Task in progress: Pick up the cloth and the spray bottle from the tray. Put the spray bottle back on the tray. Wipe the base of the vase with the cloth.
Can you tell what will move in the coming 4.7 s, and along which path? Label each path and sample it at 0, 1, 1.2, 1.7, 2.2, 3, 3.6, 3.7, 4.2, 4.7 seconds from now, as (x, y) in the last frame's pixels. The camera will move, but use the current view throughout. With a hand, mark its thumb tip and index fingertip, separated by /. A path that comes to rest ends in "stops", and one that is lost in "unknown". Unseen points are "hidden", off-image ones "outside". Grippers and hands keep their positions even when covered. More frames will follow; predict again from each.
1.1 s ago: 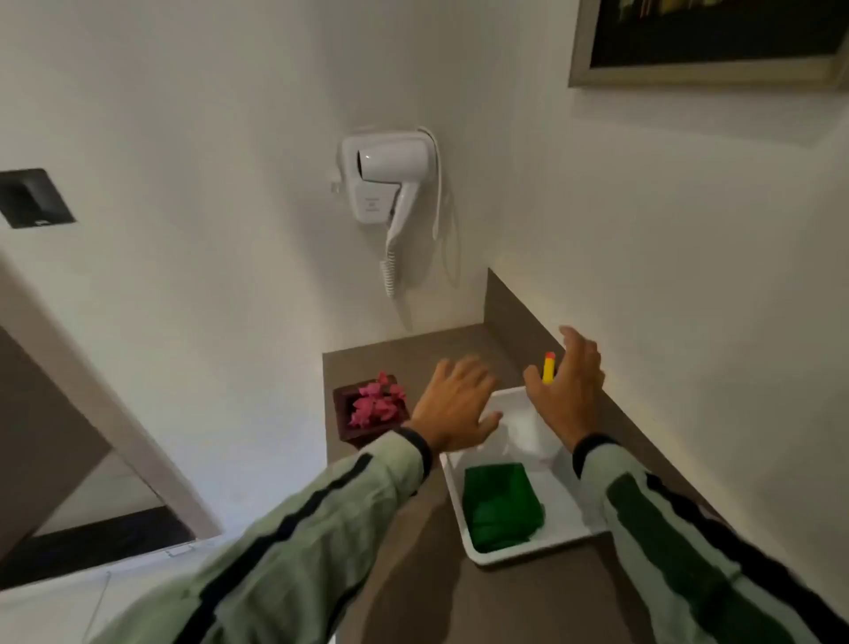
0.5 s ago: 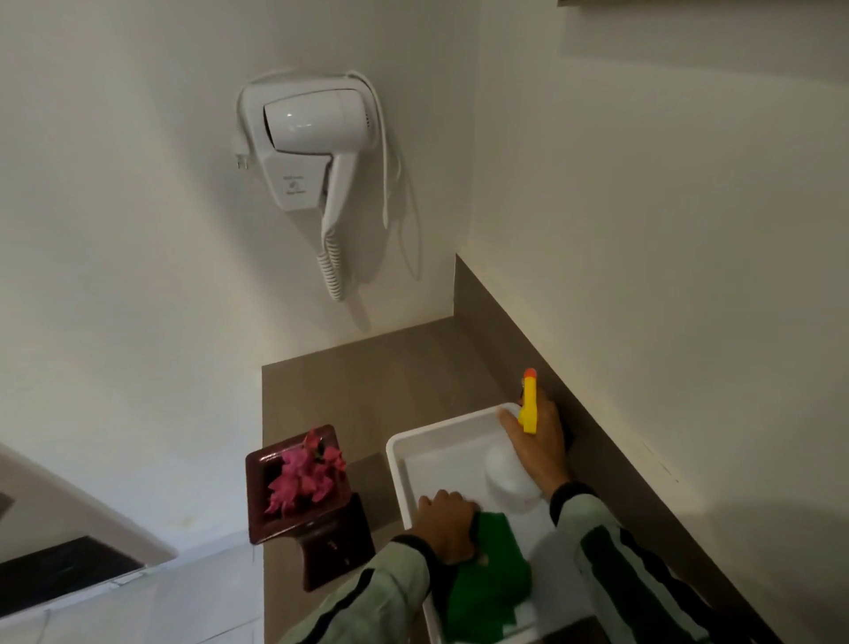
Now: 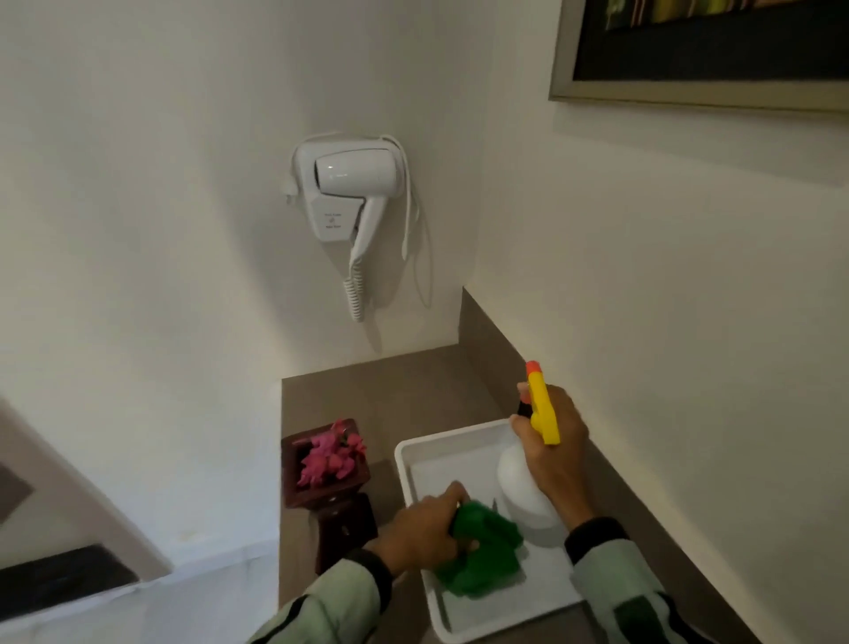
green cloth: (480, 548) outside outside outside (387, 539) (300, 587) (343, 516) (338, 519) (303, 588) (327, 542)
white spray bottle with yellow nozzle: (531, 465) (486, 593) (496, 525) (504, 518) stops
left hand: (473, 544)/(466, 508) outside/(234, 624) (281, 643)/(272, 617) outside/(322, 642) (316, 502)/(292, 413) (318, 497)/(309, 424) stops
right hand: (515, 417)/(519, 383) (468, 499)/(480, 523) (481, 484)/(498, 475) outside/(415, 556) (374, 566)/(405, 536) (276, 627)/(306, 565) (309, 533)/(364, 506) (304, 538)/(362, 508) (297, 616)/(330, 557) (275, 594)/(329, 538)

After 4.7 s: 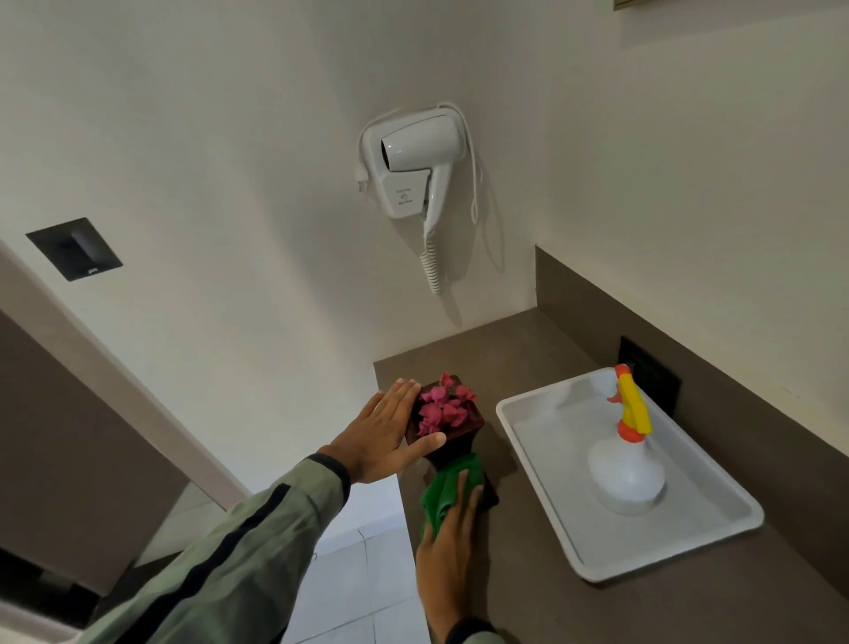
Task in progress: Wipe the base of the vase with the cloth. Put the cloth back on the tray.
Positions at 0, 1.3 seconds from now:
green cloth: (451, 490) (597, 511)
left hand: (440, 437)/(418, 382) (577, 494)/(559, 458)
right hand: (412, 537)/(453, 486) (609, 500)/(630, 499)

